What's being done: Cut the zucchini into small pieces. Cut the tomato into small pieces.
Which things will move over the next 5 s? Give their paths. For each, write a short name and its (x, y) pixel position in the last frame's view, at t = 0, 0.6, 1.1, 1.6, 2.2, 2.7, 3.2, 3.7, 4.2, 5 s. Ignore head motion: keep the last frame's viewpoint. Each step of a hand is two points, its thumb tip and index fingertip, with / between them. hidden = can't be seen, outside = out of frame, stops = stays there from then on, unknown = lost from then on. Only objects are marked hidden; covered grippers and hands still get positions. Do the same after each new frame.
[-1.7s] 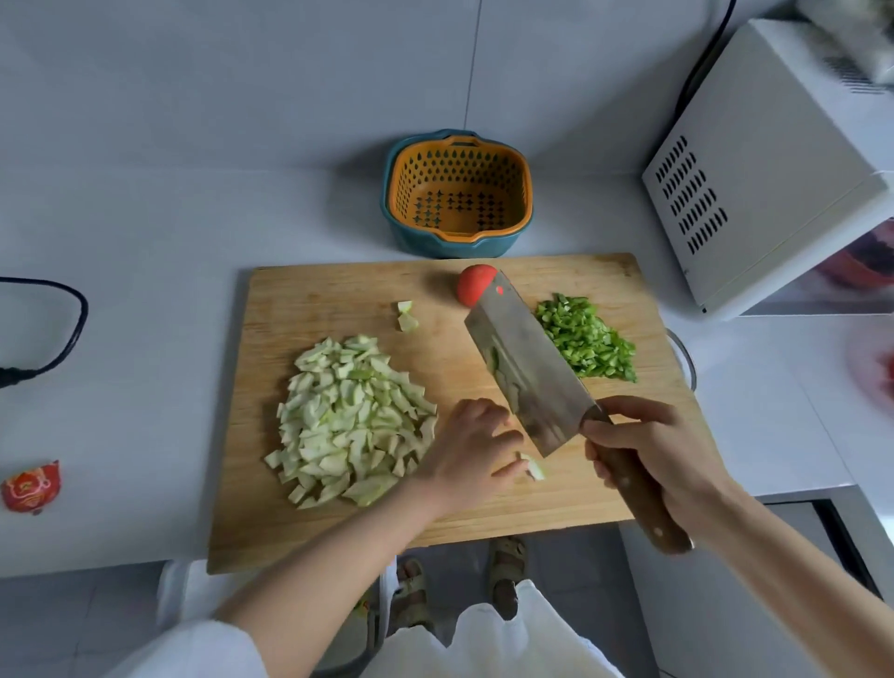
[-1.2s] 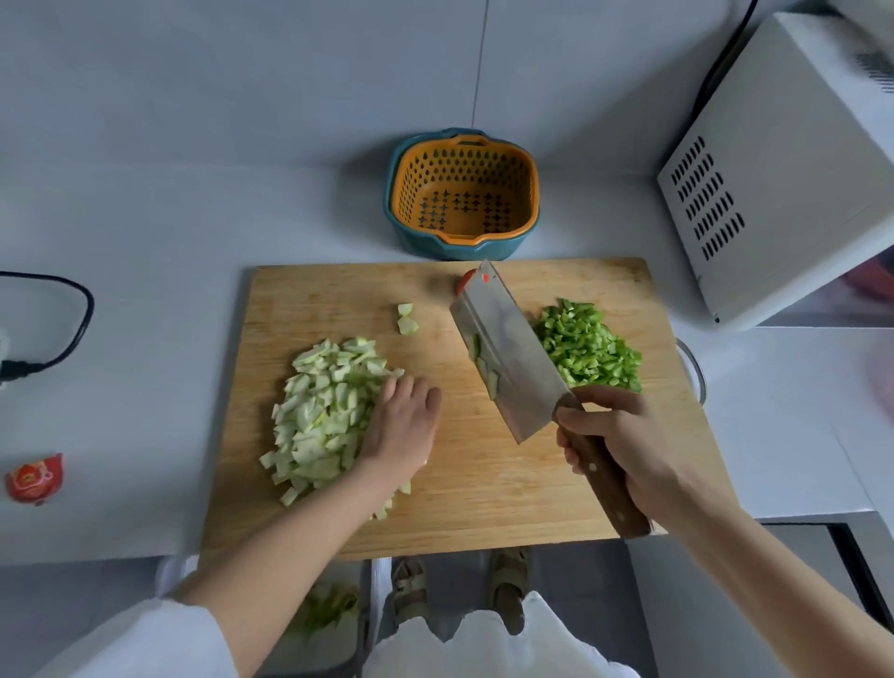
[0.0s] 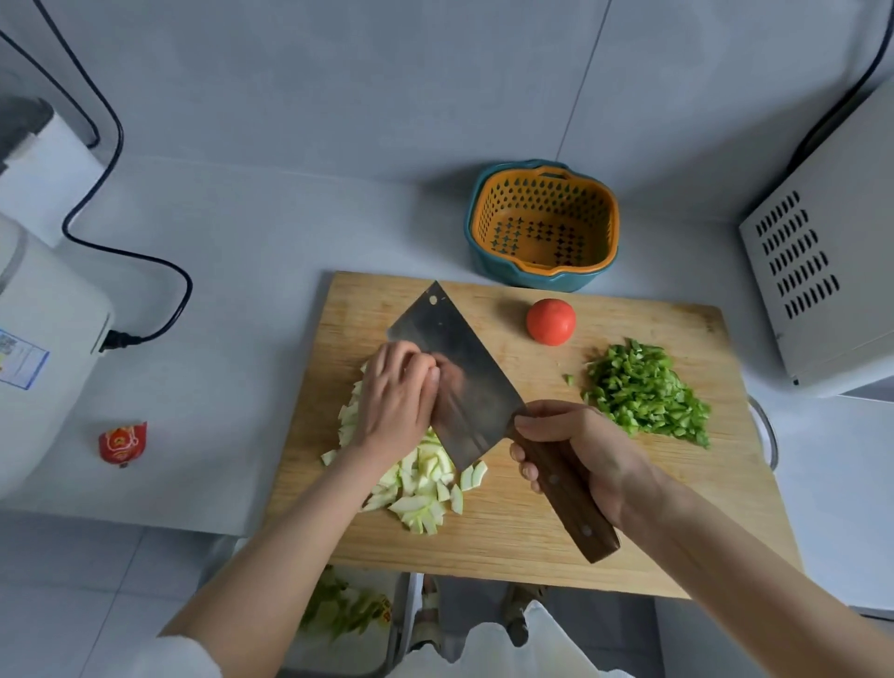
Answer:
cleaver with wooden handle: (482, 403) (626, 384) (655, 430) (648, 406) (688, 374) (727, 396) (727, 402) (720, 398) (709, 397) (615, 395)
red tomato: (550, 322) (550, 322) (572, 307) (522, 353) (577, 383) (570, 401) (608, 410) (608, 410) (608, 410) (580, 407)
left hand: (428, 360)/(425, 368) (499, 329)/(488, 314) (570, 330)/(546, 297) (517, 356)/(480, 340) (578, 387)/(544, 366) (567, 423)/(553, 374) (706, 366)/(692, 359) (673, 345)/(661, 345) (631, 303)/(630, 302) (564, 399)/(532, 390)
right hand: (510, 436)/(510, 431) (644, 430)/(660, 435) (702, 492)/(711, 491) (687, 446)/(693, 451) (733, 420)/(740, 420) (804, 438)/(789, 422) (812, 429)/(796, 424) (792, 429)/(781, 425) (779, 434)/(770, 421) (641, 435)/(652, 445)

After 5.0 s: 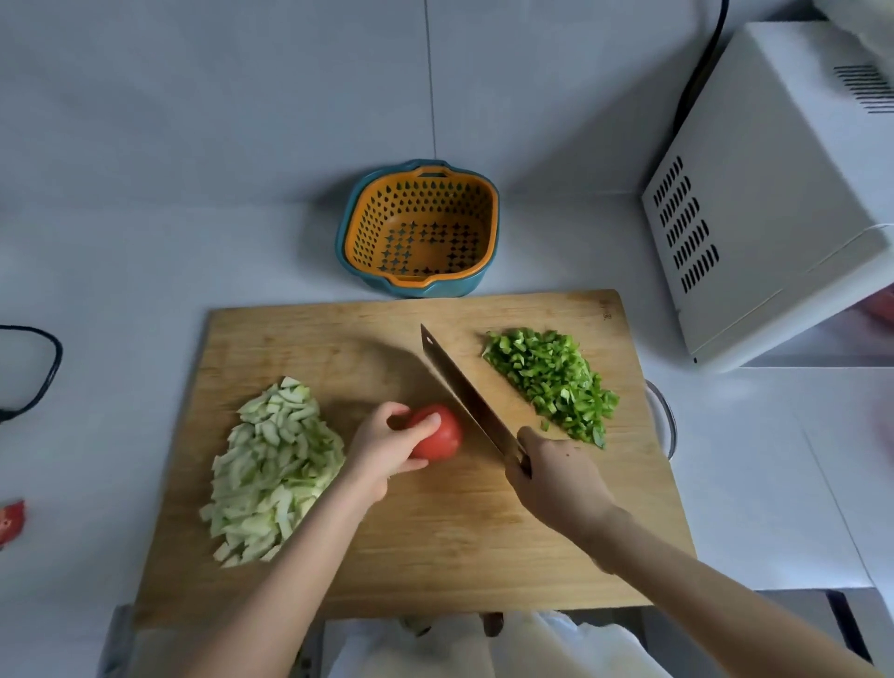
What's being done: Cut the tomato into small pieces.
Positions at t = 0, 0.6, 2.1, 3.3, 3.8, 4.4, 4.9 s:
cleaver with wooden handle: (482, 410) (485, 441) (456, 415) (440, 408) (441, 422) (411, 396) (437, 400)
red tomato: (434, 432) (427, 432) (425, 429) (425, 431) (423, 432) (416, 427) (423, 431)
right hand: (509, 448)/(521, 458) (530, 476)/(548, 512) (494, 454)/(506, 480) (463, 455)/(457, 457) (485, 465)/(497, 494) (439, 427)/(448, 442) (478, 441)/(482, 466)

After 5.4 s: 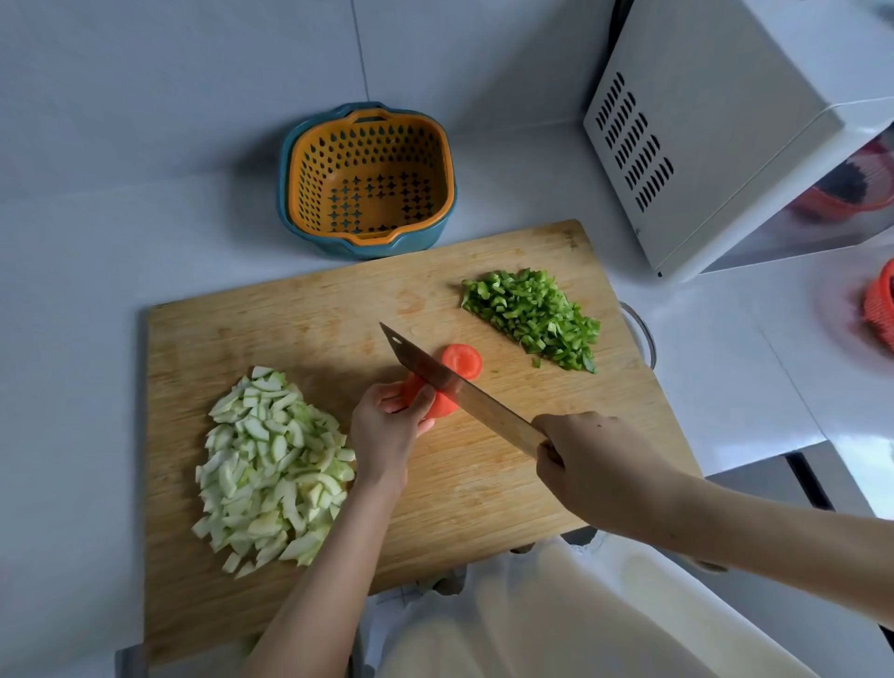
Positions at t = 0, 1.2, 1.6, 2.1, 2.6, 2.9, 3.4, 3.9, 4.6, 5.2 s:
cleaver with wooden handle: (478, 403) (457, 391) (482, 417) (405, 365) (422, 380) (429, 386) (464, 413) (419, 375) (486, 382) (485, 376)
left hand: (432, 387)/(415, 388) (423, 393)/(411, 394) (423, 392)/(410, 394) (420, 400)/(410, 391) (419, 396)/(413, 398) (419, 397)/(410, 399) (423, 397)/(412, 398) (420, 389)/(410, 395) (476, 395)/(430, 373) (468, 399)/(424, 370)
right hand: (534, 435)/(542, 453) (510, 425)/(514, 447) (538, 451)/(543, 474) (447, 405)/(455, 417) (471, 417)/(482, 435) (480, 424)/(488, 442) (519, 448)/(525, 471) (467, 422)/(471, 436) (541, 431)/(552, 455) (537, 422)/(546, 447)

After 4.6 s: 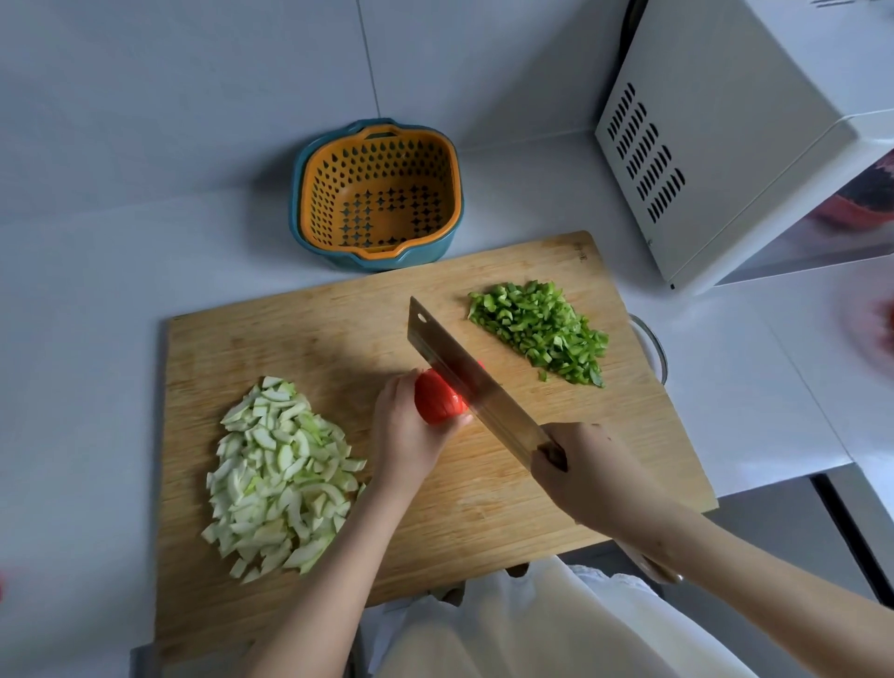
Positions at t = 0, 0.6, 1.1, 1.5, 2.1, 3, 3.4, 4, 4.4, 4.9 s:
cleaver with wooden handle: (486, 397) (485, 391) (487, 378) (500, 375) (551, 384) (513, 429) (509, 431) (508, 436) (513, 422) (533, 412)
red tomato: (444, 394) (439, 395) (449, 388) (449, 388) (461, 390) (442, 435) (446, 439) (464, 446) (485, 460) (461, 441)
rounded tomato end piece: hidden hidden (394, 384) (393, 361) (392, 364) stops
left hand: (479, 409)/(434, 385) (470, 413)/(428, 383) (415, 361)/(402, 377) (424, 366)/(373, 354) (440, 405)/(483, 365) (465, 460)/(420, 390) (465, 469)/(424, 392) (482, 473)/(444, 400) (494, 472)/(484, 448) (511, 456)/(512, 442)
right hand: (540, 448)/(551, 473) (537, 438)/(545, 465) (536, 429)/(546, 453) (551, 426)/(560, 451) (600, 433)/(606, 456) (567, 470)/(584, 493) (565, 469)/(564, 485) (562, 485)/(578, 510) (556, 476)/(570, 502) (575, 465)/(586, 491)

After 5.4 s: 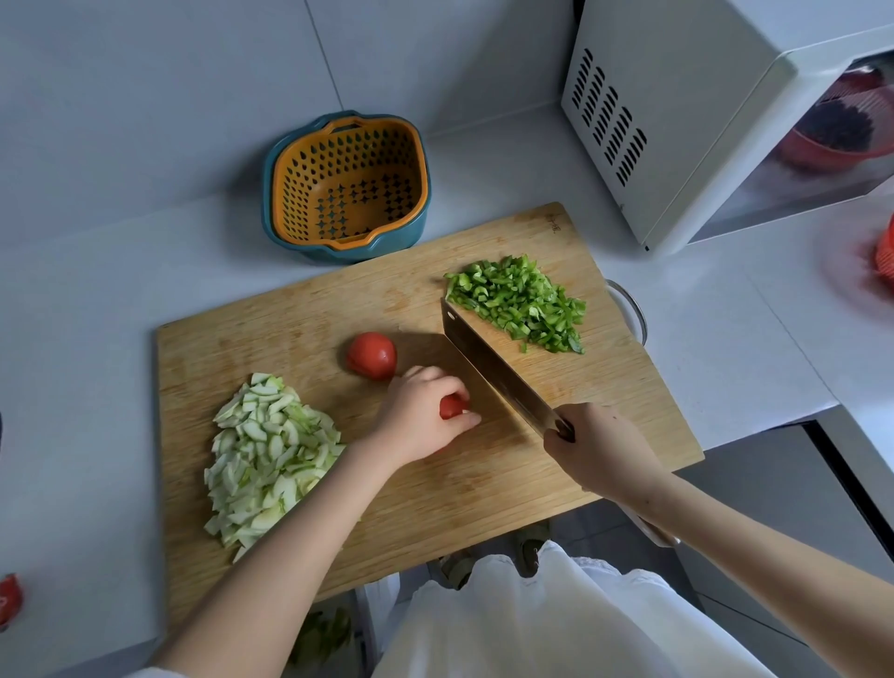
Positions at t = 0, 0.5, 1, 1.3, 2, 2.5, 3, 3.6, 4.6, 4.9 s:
cleaver with wooden handle: (508, 380) (507, 383) (498, 394) (503, 387) (492, 385) (490, 388) (470, 364) (472, 381) (447, 362) (462, 371)
red tomato: (448, 407) (431, 425) (452, 411) (454, 401) (464, 400) (466, 398) (464, 400) (466, 403) (460, 403) (455, 401)
left hand: (481, 413)/(469, 396) (440, 441)/(447, 390) (458, 435)/(449, 373) (462, 419)/(425, 358) (475, 409)/(447, 375) (468, 431)/(459, 377) (467, 404)/(443, 377) (461, 408)/(446, 388) stops
right hand: (551, 426)/(555, 446) (550, 428)/(558, 452) (543, 434)/(554, 459) (550, 431)/(565, 454) (542, 419)/(560, 447) (541, 423)/(550, 449) (518, 405)/(528, 433) (512, 413)/(516, 440) (485, 406)/(488, 428) (505, 414)/(514, 442)

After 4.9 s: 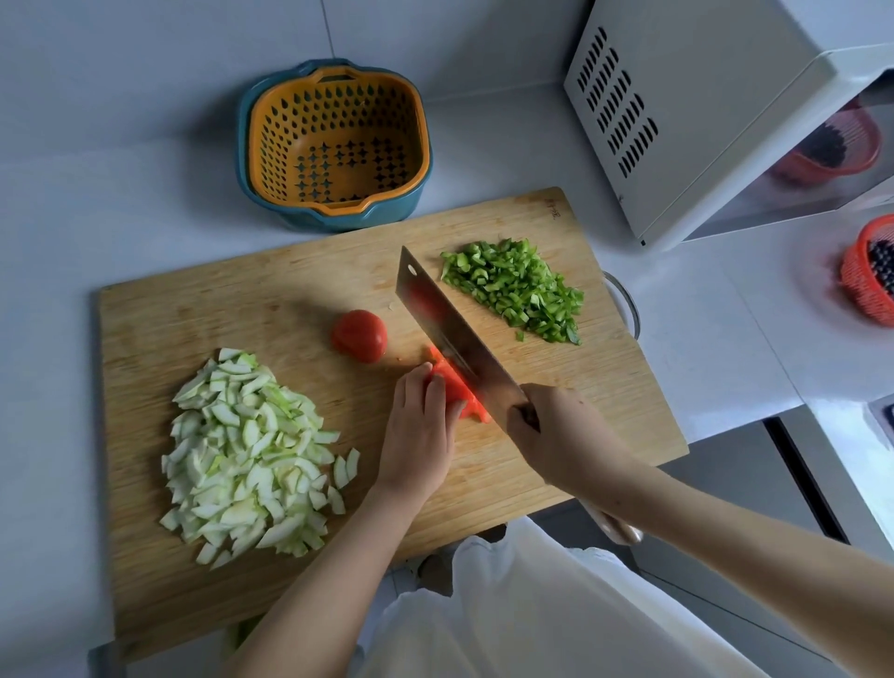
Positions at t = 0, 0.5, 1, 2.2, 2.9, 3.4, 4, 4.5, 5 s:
cleaver with wooden handle: (469, 358) (485, 393) (461, 355) (452, 370) (433, 345) (488, 353) (502, 338) (517, 342) (557, 333)
red tomato: (451, 389) (447, 392) (444, 395) (439, 401) (447, 389) (455, 390) (504, 384) (504, 384) (490, 385)
left hand: (460, 391)/(440, 381) (458, 393)/(446, 385) (443, 388)/(435, 377) (427, 390)/(433, 395) (430, 391)/(433, 403) (430, 377)/(423, 370) (397, 327)/(444, 324) (440, 345)/(475, 344) (439, 362)/(398, 351)
right hand: (512, 405)/(524, 435) (534, 436)/(547, 465) (503, 406)/(517, 435) (493, 418)/(497, 447) (455, 397)/(458, 417) (549, 414)/(553, 433) (543, 406)/(571, 423) (526, 383)/(561, 396) (565, 379)/(581, 392)

